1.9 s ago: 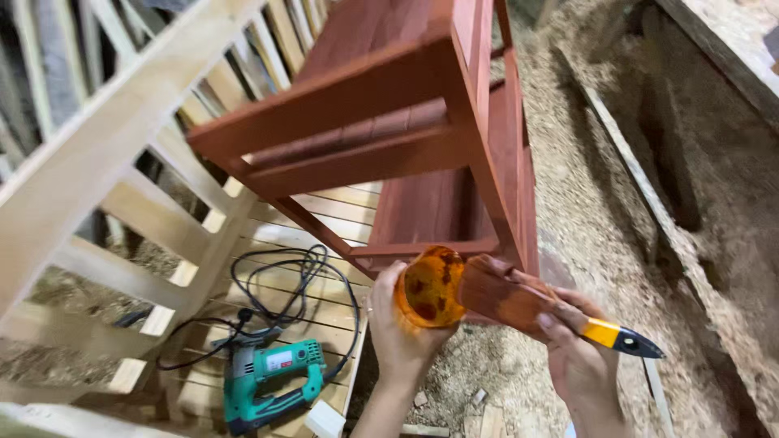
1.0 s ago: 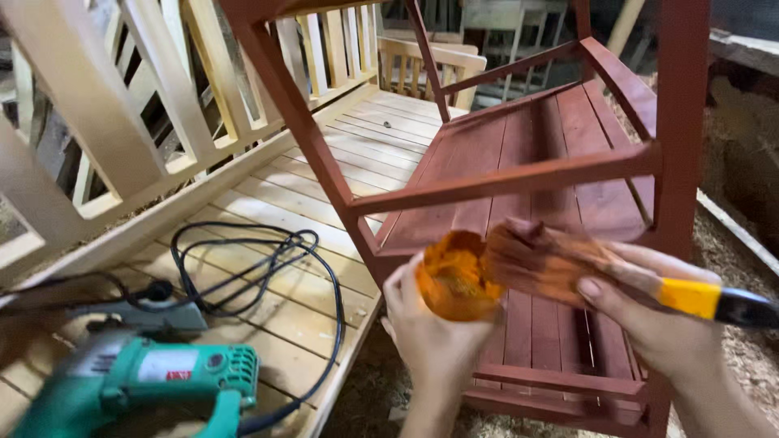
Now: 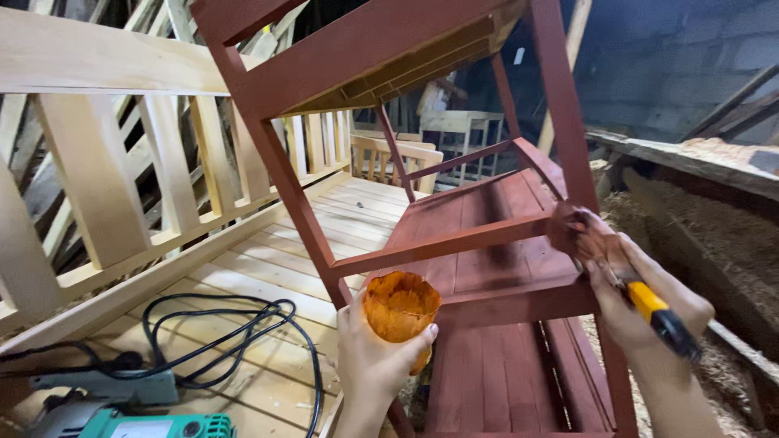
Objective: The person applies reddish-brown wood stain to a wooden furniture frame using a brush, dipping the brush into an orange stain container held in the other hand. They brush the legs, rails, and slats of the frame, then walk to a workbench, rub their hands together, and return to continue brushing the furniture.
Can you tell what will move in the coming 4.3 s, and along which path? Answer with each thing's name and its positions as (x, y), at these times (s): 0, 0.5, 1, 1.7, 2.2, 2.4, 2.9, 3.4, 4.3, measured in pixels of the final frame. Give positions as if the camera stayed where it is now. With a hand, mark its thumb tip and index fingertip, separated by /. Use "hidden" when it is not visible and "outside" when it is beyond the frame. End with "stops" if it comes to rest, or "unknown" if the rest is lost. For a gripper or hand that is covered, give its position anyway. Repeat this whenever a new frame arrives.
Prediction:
orange stain container: (400, 309) (366, 335) (332, 345) (290, 351) (310, 358) (321, 361) (302, 361) (295, 363) (290, 376)
paintbrush with yellow and black handle: (624, 280) (466, 290) (399, 311) (393, 301) (405, 291) (479, 290) (377, 296) (373, 306) (379, 307)
left hand: (431, 329)/(366, 281) (404, 353)/(335, 312) (364, 358)/(293, 329) (323, 360)/(252, 341) (343, 370)/(270, 341) (356, 373)/(280, 346) (339, 371)/(259, 347) (332, 373)/(253, 350) (325, 391)/(247, 360)
right hand: (592, 267)/(624, 240) (468, 288)/(478, 253) (408, 299)/(401, 266) (372, 292)/(383, 266) (386, 283)/(402, 255) (456, 285)/(473, 262) (370, 265)/(382, 266) (360, 282)/(369, 281) (354, 294)/(370, 283)

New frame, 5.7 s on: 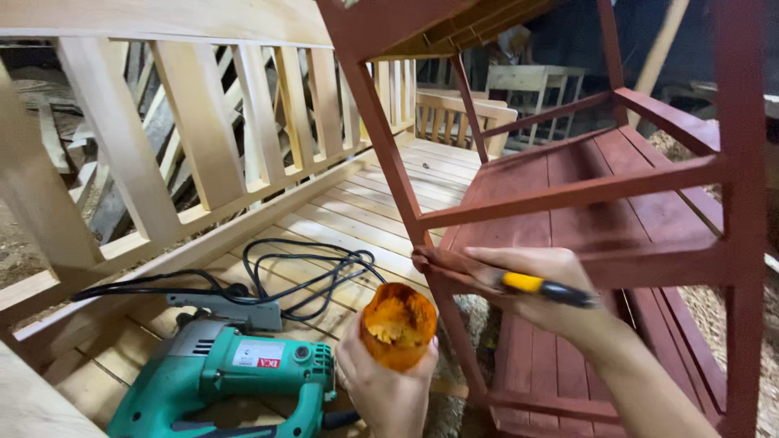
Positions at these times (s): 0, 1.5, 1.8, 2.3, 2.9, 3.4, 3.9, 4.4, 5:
orange stain container: (398, 326) (451, 380) (484, 420) (480, 425) (476, 436) outside (470, 431) (473, 402) (471, 406)
paintbrush with yellow and black handle: (497, 277) (476, 341) (498, 315) (496, 342) (505, 397) (515, 421) (510, 424) (516, 322) (516, 348)
left hand: (430, 338)/(358, 310) (491, 384)/(407, 361) (513, 420)/(434, 395) (510, 417)/(436, 407) outside/(435, 413) outside/(431, 419) outside/(438, 408) (505, 425)/(440, 379) (502, 431)/(437, 383)
right hand: (479, 282)/(469, 248) (481, 345)/(457, 326) (485, 320)/(471, 293) (481, 338)/(479, 311) (486, 387)/(478, 360) (503, 416)/(491, 390) (502, 420)/(486, 394) (500, 304)/(503, 306) (497, 327)/(501, 322)

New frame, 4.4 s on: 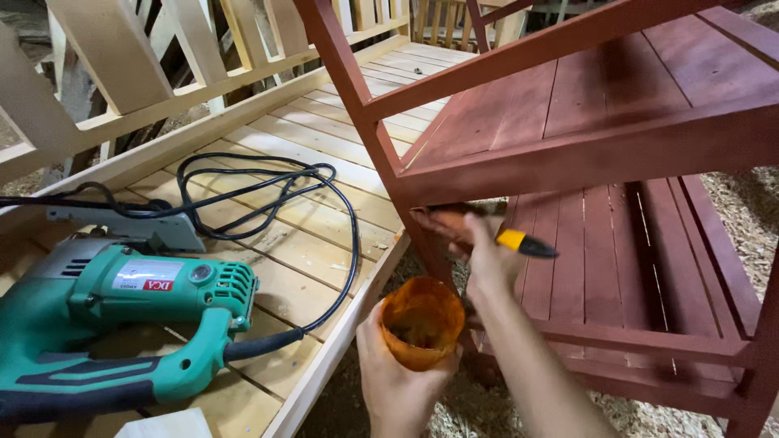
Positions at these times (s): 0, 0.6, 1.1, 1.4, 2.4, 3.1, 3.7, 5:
orange stain container: (421, 322) (422, 327) (415, 335) (420, 338) (433, 341) (500, 313) (498, 249) (461, 284)
paintbrush with yellow and black handle: (487, 234) (485, 265) (484, 260) (497, 315) (538, 273) (529, 307) (646, 210) outside
left hand: (456, 347)/(385, 298) (455, 354)/(386, 302) (451, 360)/(386, 309) (457, 364)/(386, 315) (460, 364)/(401, 306) (519, 341)/(494, 271) (525, 283)/(467, 202) (498, 312)/(429, 238)
right hand: (468, 213)/(473, 216) (464, 241)/(471, 236) (457, 240)/(466, 230) (478, 292)/(492, 282) (503, 264)/(507, 237) (511, 337)/(495, 299) (609, 213)/(637, 163) outside

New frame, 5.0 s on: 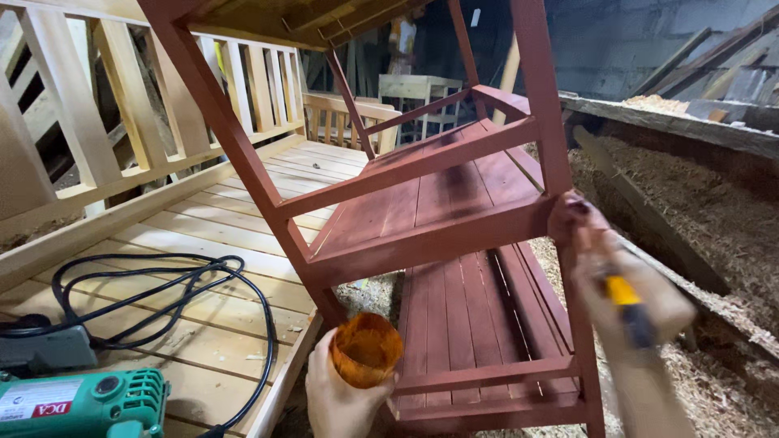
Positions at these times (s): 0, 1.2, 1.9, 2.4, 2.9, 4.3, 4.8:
orange stain container: (366, 349) (362, 359) (460, 341) (486, 309) (498, 229) (453, 115) (478, 311)
paintbrush with yellow and black handle: (609, 270) (368, 291) (655, 251) (660, 245) (613, 60) (564, 108) (609, 373)
left hand: (398, 367)/(337, 315) (390, 373)/(330, 324) (484, 373)/(430, 295) (517, 342)/(455, 265) (533, 260)/(469, 184) (496, 147)/(419, 74) (512, 347)/(457, 278)
right hand: (591, 248)/(606, 232) (363, 298)/(361, 265) (621, 245)/(638, 215) (610, 261)/(606, 236) (615, 83)/(590, 46) (573, 116)/(534, 101) (608, 370)/(573, 340)

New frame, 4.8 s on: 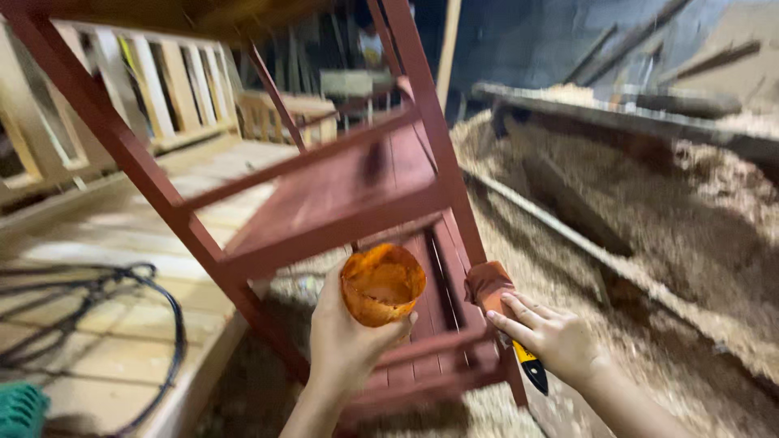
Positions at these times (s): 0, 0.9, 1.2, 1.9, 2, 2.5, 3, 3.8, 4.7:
orange stain container: (382, 283) (431, 374) (453, 398) (489, 424) (480, 414) (452, 403) (440, 397) (433, 393) (457, 402)
paintbrush with yellow and black handle: (511, 330) (527, 390) (568, 423) outside outside (519, 396) (510, 323) (541, 366) outside
left hand: (413, 313)/(362, 255) (453, 405)/(407, 344) (466, 434)/(434, 365) outside/(482, 393) outside/(466, 379) outside/(429, 369) (460, 427)/(417, 362) (449, 425)/(409, 359) (475, 436)/(433, 371)
right hand: (511, 327)/(480, 304) (522, 383)/(506, 367) (560, 428)/(557, 393) outside/(490, 432) outside/(501, 424) (507, 403)/(499, 384) (496, 316)/(479, 307) (530, 365)/(521, 348) outside/(513, 430)

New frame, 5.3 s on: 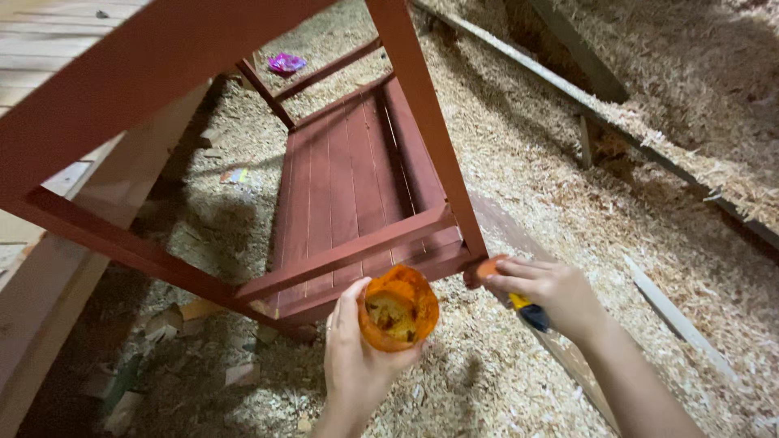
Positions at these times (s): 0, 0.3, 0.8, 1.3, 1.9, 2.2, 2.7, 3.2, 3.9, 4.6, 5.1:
orange stain container: (397, 309) (394, 308) (321, 338) (272, 349) (234, 357) (264, 347) (292, 345) (308, 345) (253, 337) (208, 353) (183, 364)
paintbrush with yellow and black handle: (509, 293) (505, 312) (475, 298) (481, 259) (397, 292) (466, 280) (374, 358) (351, 370) (345, 291) (416, 239) (238, 306)
left hand: (420, 341)/(366, 278) (417, 342)/(362, 276) (354, 366)/(288, 311) (306, 374)/(233, 330) (273, 372)/(197, 345) (301, 372)/(223, 327) (329, 371)/(252, 313) (323, 372)/(283, 328) (285, 365)/(207, 318) (244, 370)/(177, 334) (220, 372)/(154, 355)
right hand: (509, 290)/(486, 277) (512, 311)/(486, 296) (457, 300)/(448, 277) (463, 253)/(471, 231) (405, 283)/(397, 266) (449, 260)/(454, 249) (364, 372)/(352, 332) (337, 388)/(325, 349) (364, 285)/(331, 269) (433, 265)/(397, 220) (258, 324)/(221, 292)

